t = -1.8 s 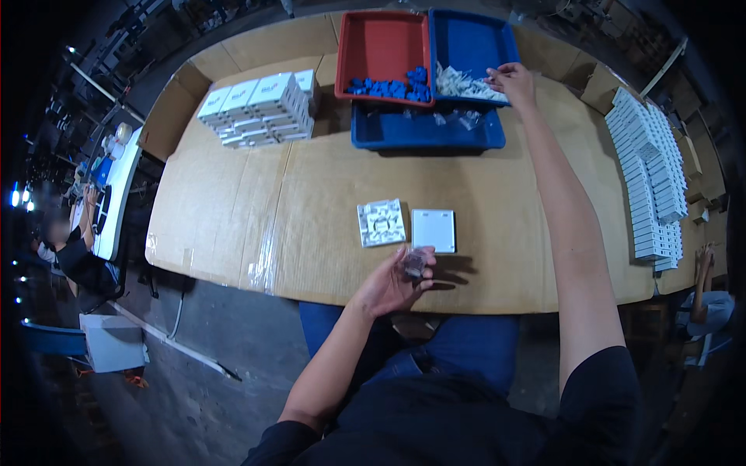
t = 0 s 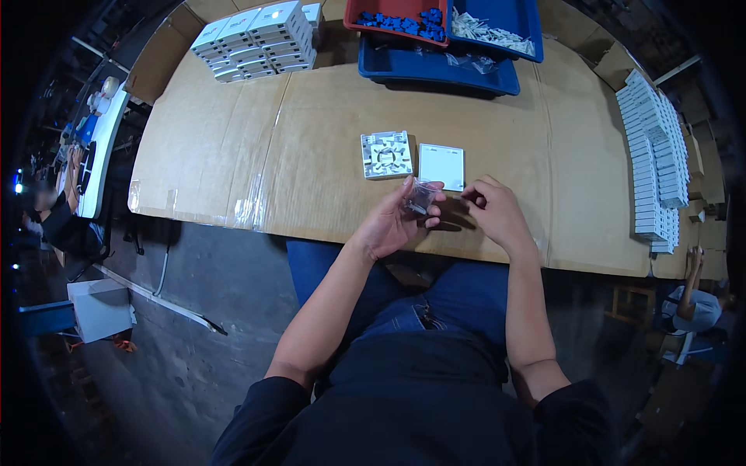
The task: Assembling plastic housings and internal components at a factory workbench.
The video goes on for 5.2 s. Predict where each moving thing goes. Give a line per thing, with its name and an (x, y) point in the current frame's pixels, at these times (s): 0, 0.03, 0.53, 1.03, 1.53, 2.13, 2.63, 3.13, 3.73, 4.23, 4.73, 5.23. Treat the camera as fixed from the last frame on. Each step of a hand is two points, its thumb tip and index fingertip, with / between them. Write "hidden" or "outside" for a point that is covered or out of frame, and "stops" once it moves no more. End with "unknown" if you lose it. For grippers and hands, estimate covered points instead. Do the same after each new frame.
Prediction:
small clear plastic bag: (421, 198) (421, 198) (424, 204) (425, 205) (433, 210) (438, 207) (434, 178) (448, 197) (435, 203) (443, 184) (439, 191) (443, 191)
white plastic wall plug: (456, 195) (456, 195) (433, 192) hidden hidden hidden hidden hidden hidden hidden hidden hidden
white plastic wall plug: hidden hidden hidden hidden hidden (459, 24) (488, 85) (455, 172) hidden hidden hidden hidden
left hand: (404, 177)/(439, 186) (404, 177)/(439, 186) (413, 184)/(438, 193) (416, 185)/(436, 198) (432, 204)/(450, 204) (431, 204)/(443, 193) (416, 158)/(443, 159) (432, 173)/(460, 177) (422, 179)/(447, 184) (431, 187)/(434, 180) (428, 183)/(426, 180) (432, 188)/(430, 181)
right hand: (468, 205)/(469, 197) (468, 204)/(469, 196) (447, 193)/(447, 186) (437, 194)/(430, 189) (460, 113)/(454, 114) (468, 27)/(464, 26) (506, 76)/(506, 72) (466, 175)/(462, 167) (450, 202)/(450, 195) (450, 186)/(449, 168) (451, 188)/(447, 178) (457, 184)/(453, 178)

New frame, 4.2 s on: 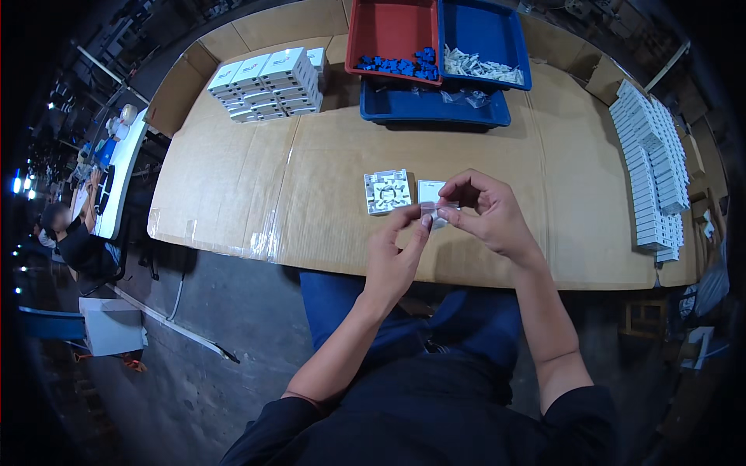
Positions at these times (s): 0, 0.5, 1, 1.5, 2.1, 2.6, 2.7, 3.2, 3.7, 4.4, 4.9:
small clear plastic bag: (436, 216) (433, 222) (436, 222) (437, 222) (437, 223) (435, 226) (435, 227) (438, 230) (436, 231) (437, 224) (442, 216)
right hand: (441, 217)/(440, 200) (443, 218)/(440, 210) (449, 214)/(445, 209) (448, 214)/(444, 211) (448, 213)/(444, 210) (445, 215)/(441, 211) (445, 216)/(441, 212) (444, 221)/(443, 218) (441, 220)/(440, 217) (457, 214)/(448, 214) (447, 226)/(444, 205)

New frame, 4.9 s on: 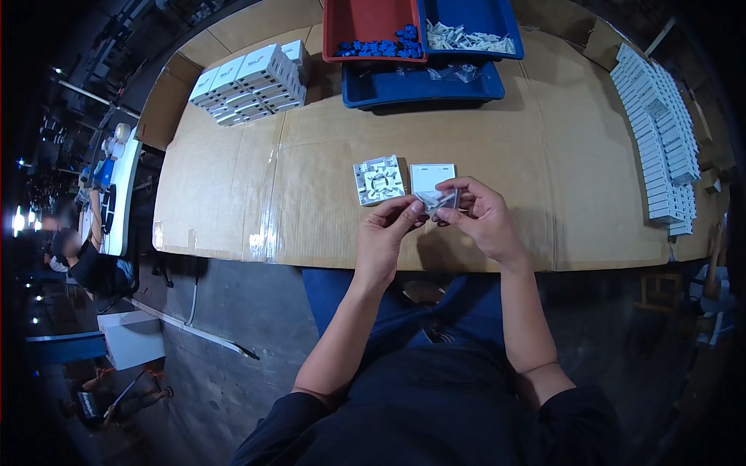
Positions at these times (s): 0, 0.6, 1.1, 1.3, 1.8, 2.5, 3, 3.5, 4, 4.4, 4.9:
small clear plastic bag: (437, 202) (427, 204) (425, 202) (424, 206) (390, 185) (381, 184) stops
small blue connector: hidden hidden hidden hidden hidden hidden hidden hidden hidden (418, 30) (405, 8)
left hand: (415, 207)/(419, 200) (411, 204)/(410, 192) (415, 215)/(410, 195) (418, 218)/(416, 199) (381, 195)/(381, 181) (369, 191)/(370, 177) (370, 211)/(370, 187) (372, 211)/(369, 189) (383, 209)/(355, 159) stops
right hand: (442, 212)/(438, 191) (439, 211)/(435, 187) (440, 207)/(434, 193) (440, 210)/(434, 193) (407, 185)/(403, 174) (396, 179)/(395, 173) (398, 182)/(399, 178) (398, 180)/(400, 177) (417, 29)/(415, 25) (424, 32)/(416, 26) (414, 19)/(414, 11)

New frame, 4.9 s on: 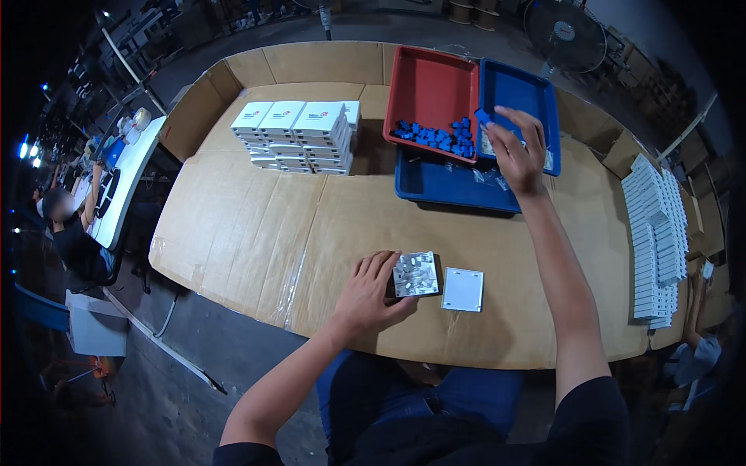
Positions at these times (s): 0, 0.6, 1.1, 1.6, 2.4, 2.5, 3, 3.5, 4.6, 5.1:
small clear plastic bag: (415, 275) (415, 275) (415, 275) (415, 275) (415, 275) (415, 275) (415, 275) (415, 275) (435, 308) (454, 312)
white square housing base: (415, 274) (415, 274) (415, 274) (415, 274) (415, 274) (415, 274) (415, 274) (415, 274) (437, 313) (456, 318)
white square housing lid: (463, 290) (463, 290) (463, 290) (463, 290) (463, 290) (463, 290) (463, 290) (490, 302) (527, 314) (507, 319)
small blue connector: (483, 116) (500, 233) (445, 256) (413, 256) (400, 257) (400, 257) (398, 252) (398, 252) (456, 326) (473, 330)
left hand: (412, 300)/(396, 252) (410, 293)/(388, 244) (409, 294)/(391, 250) (411, 294)/(391, 250) (411, 295)/(392, 250) (411, 294)/(392, 250) (407, 293)/(387, 244) (416, 299)/(391, 249) (404, 288)/(449, 286) (422, 290)/(466, 294)
right hand: (486, 130)/(492, 125) (507, 241)/(507, 229) (444, 264)/(449, 248) (416, 265)/(413, 248) (404, 268)/(404, 255) (404, 267)/(402, 254) (447, 276)/(447, 251) (496, 305)/(495, 300) (544, 288)/(500, 258) (495, 302)/(465, 278)

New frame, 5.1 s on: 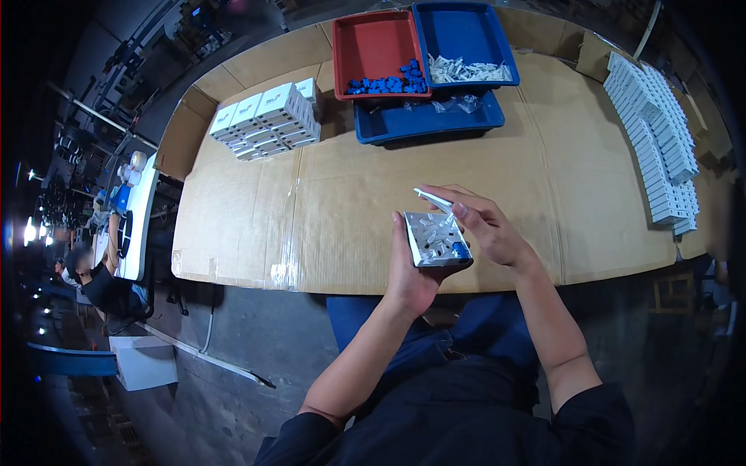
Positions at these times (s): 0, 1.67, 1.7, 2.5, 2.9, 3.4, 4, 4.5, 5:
white square housing base: (436, 239) (439, 240) (440, 240) (439, 245) (437, 248) (431, 249) (434, 255) (451, 241) (448, 254)
white square housing lid: (441, 202) (448, 215) (449, 214) (435, 228) (431, 232) (431, 239) (435, 265) (444, 250) (450, 265)
left hand: (392, 216)/(443, 215) (406, 218)/(447, 215) (406, 217)/(448, 214) (409, 217)/(448, 214) (405, 217)/(447, 218) (406, 215)/(437, 215) (435, 274)/(435, 256) (422, 254)/(396, 218) (439, 272)/(433, 245)
right hand: (455, 205)/(425, 192) (454, 210)/(431, 211) (458, 206)/(432, 207) (438, 229)/(423, 216) (433, 230)/(421, 218) (435, 246)/(419, 216) (449, 262)/(446, 252) (454, 253)/(457, 223) (460, 269)/(459, 249)

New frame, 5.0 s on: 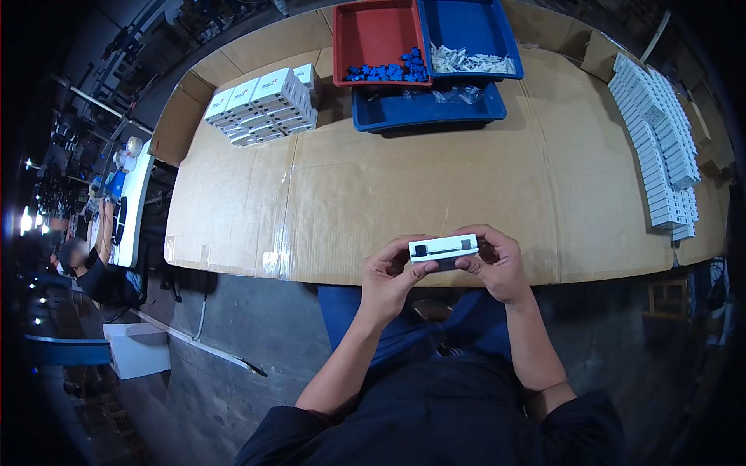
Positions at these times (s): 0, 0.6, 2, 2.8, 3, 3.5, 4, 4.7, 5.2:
white square housing base: (443, 247) (449, 252) (642, 249) (706, 211) (706, 195) (703, 167) (692, 165) hidden hidden
white square housing lid: (444, 260) (448, 266) (640, 253) (704, 213) (705, 196) (702, 169) (691, 166) hidden hidden
left hand: (432, 266)/(428, 237) (407, 247)/(430, 232) unknown
right hand: (455, 263)/(454, 242) (461, 258)/(459, 239) (651, 256)/(651, 245) (706, 207)/(712, 216) (706, 189)/(713, 200) (700, 162)/(712, 171) (699, 159)/(692, 164) (644, 229)/(643, 220) (542, 198)/(540, 183)

